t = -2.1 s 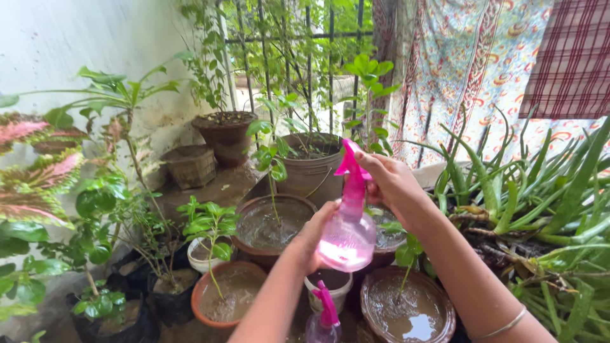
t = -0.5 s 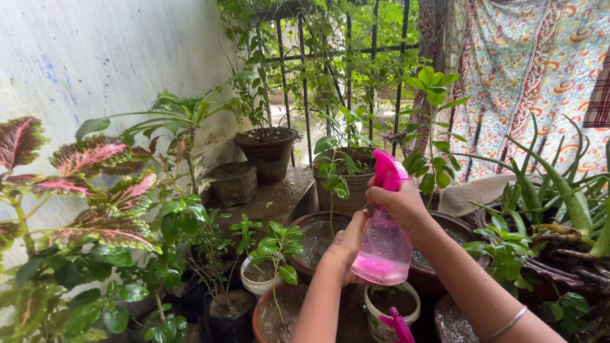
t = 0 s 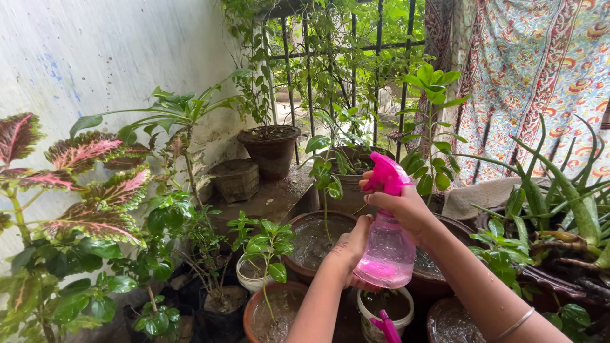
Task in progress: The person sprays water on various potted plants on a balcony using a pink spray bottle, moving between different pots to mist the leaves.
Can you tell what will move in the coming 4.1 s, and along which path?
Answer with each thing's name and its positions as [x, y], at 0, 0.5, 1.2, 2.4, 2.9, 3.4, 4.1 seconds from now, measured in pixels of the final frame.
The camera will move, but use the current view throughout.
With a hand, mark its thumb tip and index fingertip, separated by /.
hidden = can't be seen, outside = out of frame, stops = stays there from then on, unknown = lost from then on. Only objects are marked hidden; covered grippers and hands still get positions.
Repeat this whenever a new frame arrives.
pink spray bottle: [388, 227] [403, 229] [409, 231] [411, 250] [429, 240] [442, 228] [427, 216]
left hand: [367, 214]/[378, 236] [385, 216]/[391, 244] [389, 220]/[394, 250] [389, 231]/[378, 259] [410, 221]/[398, 250] [424, 212]/[422, 242] [405, 198]/[408, 221]
right hand: [372, 199]/[370, 179] [386, 201]/[382, 189] [393, 207]/[384, 188] [392, 225]/[381, 210] [409, 210]/[401, 200] [426, 192]/[418, 182] [410, 170]/[401, 167]

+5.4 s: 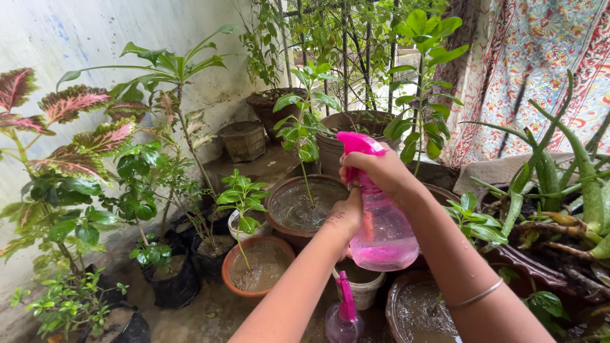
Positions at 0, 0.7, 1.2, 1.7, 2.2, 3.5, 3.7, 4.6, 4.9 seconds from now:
pink spray bottle: [376, 207] [372, 233] [337, 249] [304, 235] [291, 241] [330, 254] [334, 254] [355, 254] [362, 254]
left hand: [355, 182]/[371, 215] [347, 204]/[365, 232] [317, 221]/[324, 247] [289, 206]/[300, 226] [276, 215]/[290, 231] [313, 230]/[315, 254] [316, 231]/[322, 258] [335, 229]/[339, 255] [341, 229]/[342, 254]
right hand: [344, 158]/[343, 160] [338, 191]/[338, 195] [317, 208]/[317, 216] [289, 207]/[298, 197] [283, 212]/[293, 212] [313, 226]/[315, 222] [317, 227]/[317, 221] [336, 228]/[335, 225] [340, 226]/[339, 221]

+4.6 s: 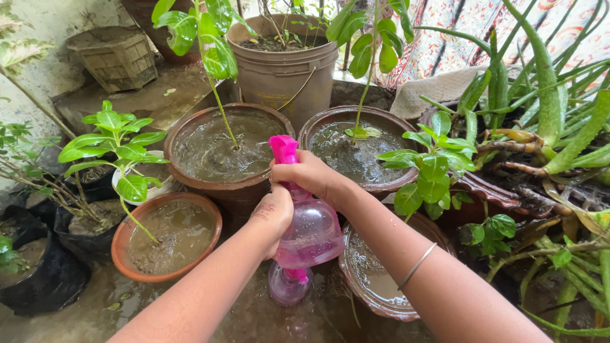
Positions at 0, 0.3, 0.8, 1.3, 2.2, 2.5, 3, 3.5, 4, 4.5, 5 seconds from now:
pink spray bottle: [302, 206] [310, 205] [325, 194] [351, 193] [411, 204] [412, 200] [414, 150] [426, 84] [383, 46] outside outside
left hand: [273, 177]/[280, 207] [282, 176]/[284, 205] [296, 156]/[297, 183] [330, 158]/[355, 193] [388, 171]/[377, 202] [392, 170]/[376, 198] [398, 113]/[396, 151] [401, 37]/[396, 96] outside/[359, 49] outside outside
right hand: [275, 176]/[272, 172] [281, 174]/[278, 166] [299, 161]/[296, 149] [330, 154]/[333, 154] [387, 167]/[385, 169] [393, 162]/[389, 164] [409, 93]/[404, 96] outside outside outside outside

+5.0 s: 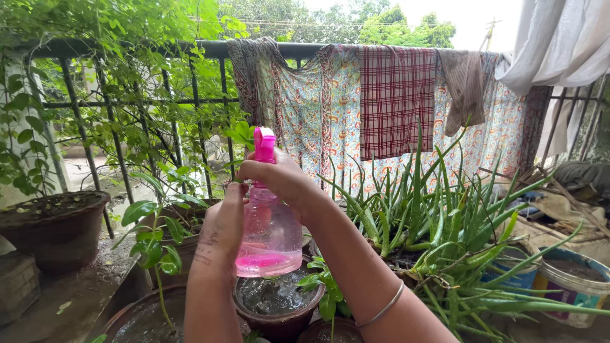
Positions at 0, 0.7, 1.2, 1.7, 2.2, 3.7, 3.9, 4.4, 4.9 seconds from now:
pink spray bottle: [267, 208] [285, 203] [308, 208] [310, 208] [306, 216] [303, 211] [300, 215] [290, 217] [312, 214]
left hand: [232, 183]/[257, 204] [255, 188]/[269, 194] [284, 192]/[294, 207] [288, 193]/[299, 206] [287, 195]/[298, 211] [282, 193]/[291, 211] [283, 192]/[291, 212] [274, 197]/[283, 219] [295, 189]/[304, 201]
right hand: [240, 173]/[247, 163] [264, 176]/[267, 161] [294, 181]/[290, 172] [295, 181]/[291, 173] [291, 188]/[289, 182] [288, 182]/[286, 177] [282, 189]/[281, 185] [274, 191]/[271, 186] [294, 186]/[289, 179]

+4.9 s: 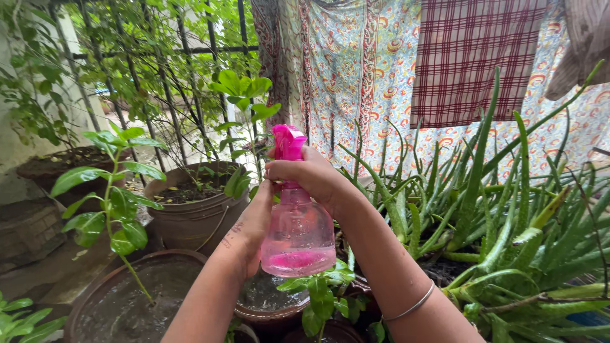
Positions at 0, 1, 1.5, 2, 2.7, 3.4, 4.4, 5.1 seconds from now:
pink spray bottle: [295, 207] [302, 194] [271, 203] [285, 201] [320, 190] [312, 185] [368, 200] [370, 208]
left hand: [269, 171]/[292, 186] [269, 158]/[296, 194] [238, 163]/[273, 200] [256, 165]/[286, 196] [296, 154]/[314, 185] [285, 149]/[299, 186] [338, 169]/[356, 199] [340, 181]/[354, 204]
right hand: [268, 168]/[269, 156] [274, 152]/[271, 138] [241, 161]/[240, 148] [258, 161]/[254, 151] [301, 150]/[295, 129] [293, 144]/[285, 122] [345, 166]/[333, 150] [348, 175]/[332, 160]

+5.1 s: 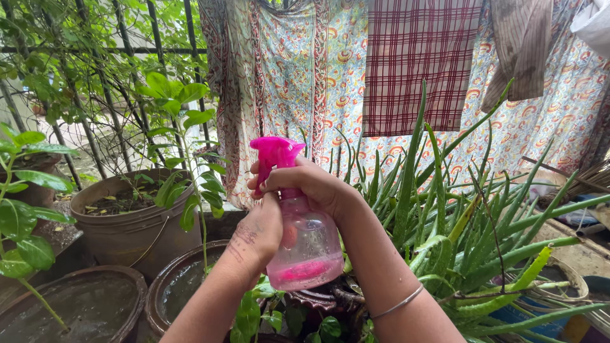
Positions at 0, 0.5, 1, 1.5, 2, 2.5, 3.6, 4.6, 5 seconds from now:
pink spray bottle: [296, 217] [288, 218] [266, 221] [246, 226] [226, 230] [206, 225] [232, 216] [114, 209] [74, 204]
left hand: [266, 189]/[287, 213] [258, 188]/[278, 216] [238, 182]/[252, 212] [215, 195]/[229, 230] [194, 193]/[228, 210] [163, 192]/[208, 210] [194, 183]/[232, 205] [59, 187]/[118, 210] [12, 183]/[70, 216]
right hand: [269, 183]/[256, 168] [257, 184]/[248, 171] [238, 185]/[232, 174] [220, 190]/[217, 182] [198, 191]/[200, 182] [173, 183]/[176, 181] [199, 177]/[206, 175] [94, 157]/[104, 154] [35, 161]/[48, 156]

